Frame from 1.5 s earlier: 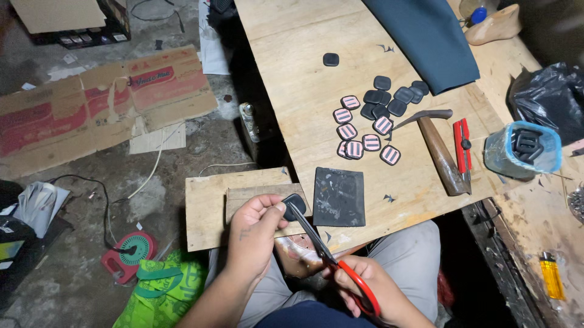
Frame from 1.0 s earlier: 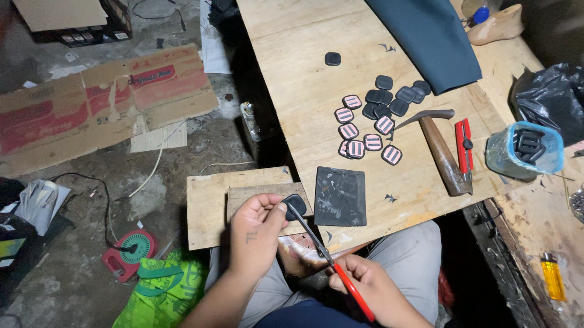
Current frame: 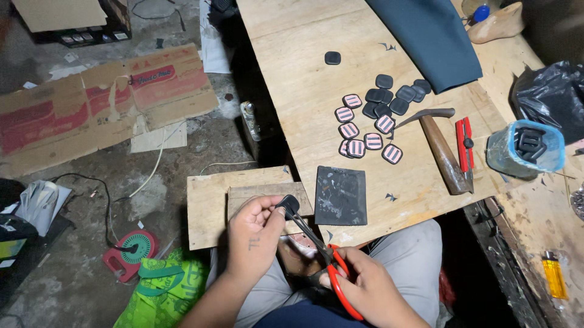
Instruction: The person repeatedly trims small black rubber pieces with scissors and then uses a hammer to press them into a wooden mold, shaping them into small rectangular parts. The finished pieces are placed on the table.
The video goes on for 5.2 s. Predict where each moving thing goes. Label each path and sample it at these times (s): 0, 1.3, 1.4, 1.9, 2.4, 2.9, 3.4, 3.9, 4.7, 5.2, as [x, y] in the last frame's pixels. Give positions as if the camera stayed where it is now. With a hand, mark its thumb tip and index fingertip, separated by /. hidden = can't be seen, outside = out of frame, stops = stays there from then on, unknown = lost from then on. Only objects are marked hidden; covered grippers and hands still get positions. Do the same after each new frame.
right hand: [326, 279]/[330, 261] [329, 277]/[328, 272] [333, 276]/[328, 265] [329, 278]/[340, 259] [329, 278]/[334, 251] [327, 276]/[323, 271] [327, 275]/[324, 272] [335, 278]/[318, 274] [331, 273]/[317, 276] [332, 278]/[323, 276]

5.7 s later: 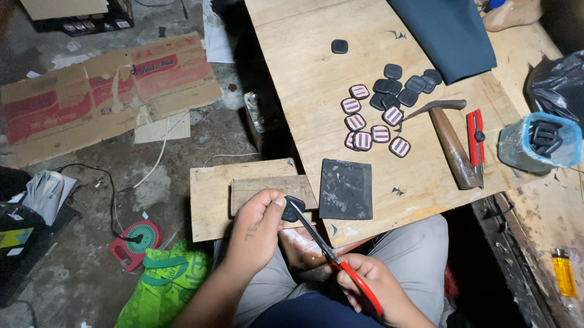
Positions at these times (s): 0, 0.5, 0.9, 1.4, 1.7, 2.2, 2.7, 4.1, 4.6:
red-handled scissors: [337, 261] [337, 264] [336, 261] [329, 258] [330, 257] [331, 261] [333, 259] [390, 173] [386, 178]
small black rubber piece: [292, 209] [293, 210] [286, 195] [295, 204] [289, 196] [293, 198] [295, 201] [286, 201] [291, 213]
left hand: [283, 199]/[292, 204] [284, 203]/[293, 209] [282, 204]/[281, 187] [292, 209]/[291, 199] [281, 198]/[280, 195] [278, 199]/[282, 198] [280, 199]/[288, 202] [279, 203]/[283, 195] [279, 214]/[283, 202]
right hand: [338, 275]/[329, 273] [338, 279]/[338, 282] [335, 280]/[331, 270] [326, 280]/[330, 257] [326, 279]/[324, 263] [327, 278]/[322, 268] [337, 269]/[322, 273] [393, 192]/[406, 174] [442, 151]/[463, 142]

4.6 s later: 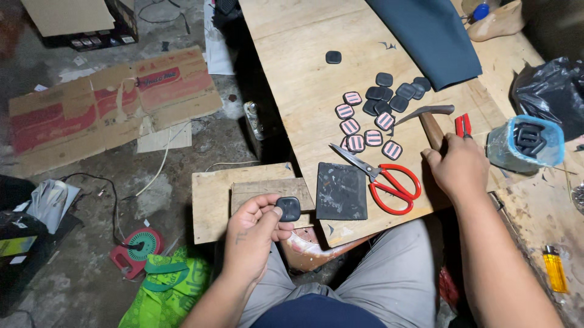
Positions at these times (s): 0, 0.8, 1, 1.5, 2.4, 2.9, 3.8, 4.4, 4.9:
wooden-handled hammer: [440, 143] [368, 251] [364, 252] [370, 256] [368, 244] [363, 255] [365, 260] [352, 264] [329, 224]
small black rubber piece: [287, 209] [305, 218] [304, 218] [316, 243] [318, 241] [309, 225] [313, 230] [301, 221] [272, 227]
left hand: [276, 210]/[279, 199] [298, 222]/[297, 217] [301, 225]/[299, 222] [301, 241]/[301, 238] [312, 240]/[314, 228] [301, 229]/[299, 222] [306, 239]/[307, 236] [291, 221]/[292, 216] [260, 219]/[263, 205]
right hand: [429, 152]/[449, 142] [330, 260]/[330, 242] [328, 263]/[325, 243] [332, 273]/[343, 261] [328, 243]/[332, 235] [314, 266]/[326, 256] [321, 269]/[334, 262] [313, 267]/[328, 262] [318, 237]/[323, 208]

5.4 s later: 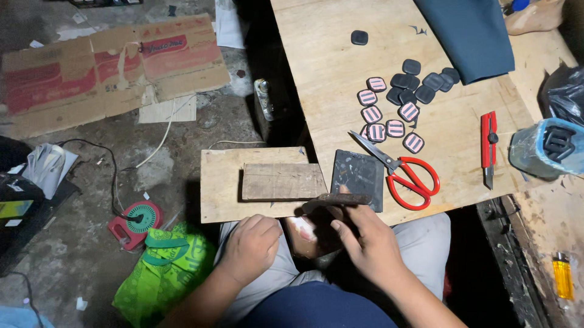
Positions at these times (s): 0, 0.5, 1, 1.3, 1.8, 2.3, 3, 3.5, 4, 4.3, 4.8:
red-handled scissors: [394, 166] [394, 166] [394, 166] [394, 166] [394, 166] [394, 166] [401, 166] [393, 177] [349, 242] [361, 247] [367, 249]
wooden-handled hammer: [351, 221] [442, 179] [450, 167] [450, 178] stops
black rubber piece with pink-striped side: [409, 111] [409, 111] [409, 111] [411, 109] [416, 122] [397, 154] [326, 207] [311, 191] [314, 189] [311, 190] [316, 197]
left hand: [276, 239]/[279, 235] [309, 198]/[315, 190] [324, 163]/[316, 162] [323, 164]/[315, 162] [319, 165]/[311, 165] [324, 167]/[318, 166] [342, 210]/[340, 195] [321, 196]/[319, 181] [318, 186]/[320, 176] [317, 185]/[320, 179] [320, 190]/[329, 186]
right hand: [337, 226]/[341, 203] [437, 175]/[448, 160] [450, 152]/[457, 141] [433, 111]/[441, 100] [433, 124]/[438, 116] [432, 166]/[431, 152] [431, 191]/[438, 174] [419, 208]/[413, 194] [374, 280]/[365, 261] [400, 273]/[361, 260] [397, 260]/[368, 266]

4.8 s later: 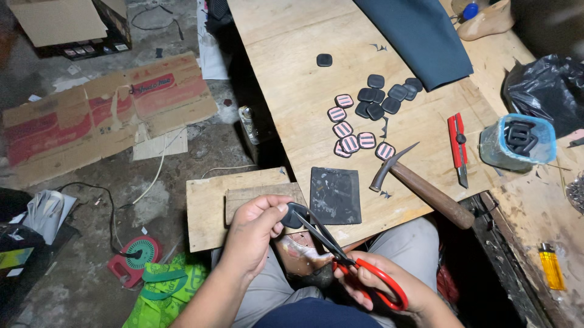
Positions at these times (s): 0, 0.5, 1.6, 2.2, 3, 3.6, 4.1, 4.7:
red-handled scissors: [348, 261] [344, 262] [342, 263] [342, 264] [335, 266] [333, 265] stops
left hand: [284, 209]/[293, 204] [284, 209]/[293, 206] [285, 212]/[287, 203] [282, 205]/[286, 208] [280, 205]/[290, 213] [279, 202]/[287, 210] [283, 212]/[287, 192] [283, 211]/[286, 199]
right hand: [360, 268]/[339, 277] [347, 276]/[342, 275] [347, 276]/[335, 277] [346, 273]/[333, 278] [334, 283]/[334, 278] [333, 281]/[335, 281] [336, 281]/[335, 262] [334, 283]/[336, 265]

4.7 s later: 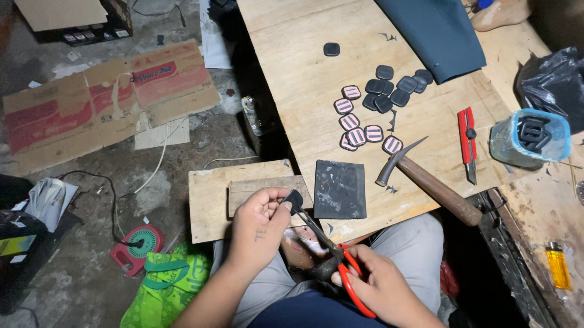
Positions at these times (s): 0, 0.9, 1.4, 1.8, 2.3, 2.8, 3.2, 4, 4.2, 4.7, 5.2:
black rubber piece with pink-striped side: [292, 201] [295, 205] [293, 207] [294, 208] [294, 208] [293, 210] [279, 200] [295, 206] stops
left hand: [289, 205]/[292, 193] [289, 207]/[292, 198] [288, 208]/[287, 198] [287, 208]/[287, 199] [290, 210]/[290, 199] [286, 209]/[287, 200] [279, 206]/[278, 184] [288, 203]/[286, 195] [287, 203]/[291, 192] [285, 202]/[286, 195] [284, 201]/[288, 199]
right hand: [339, 279]/[341, 261] [337, 277]/[339, 263] [337, 276]/[337, 261] [340, 274]/[337, 263] [336, 276]/[337, 257] [342, 276]/[338, 261] [340, 281]/[341, 260] [346, 274]/[333, 270] [348, 271]/[333, 271] [341, 271]/[336, 269] [338, 269]/[335, 270]

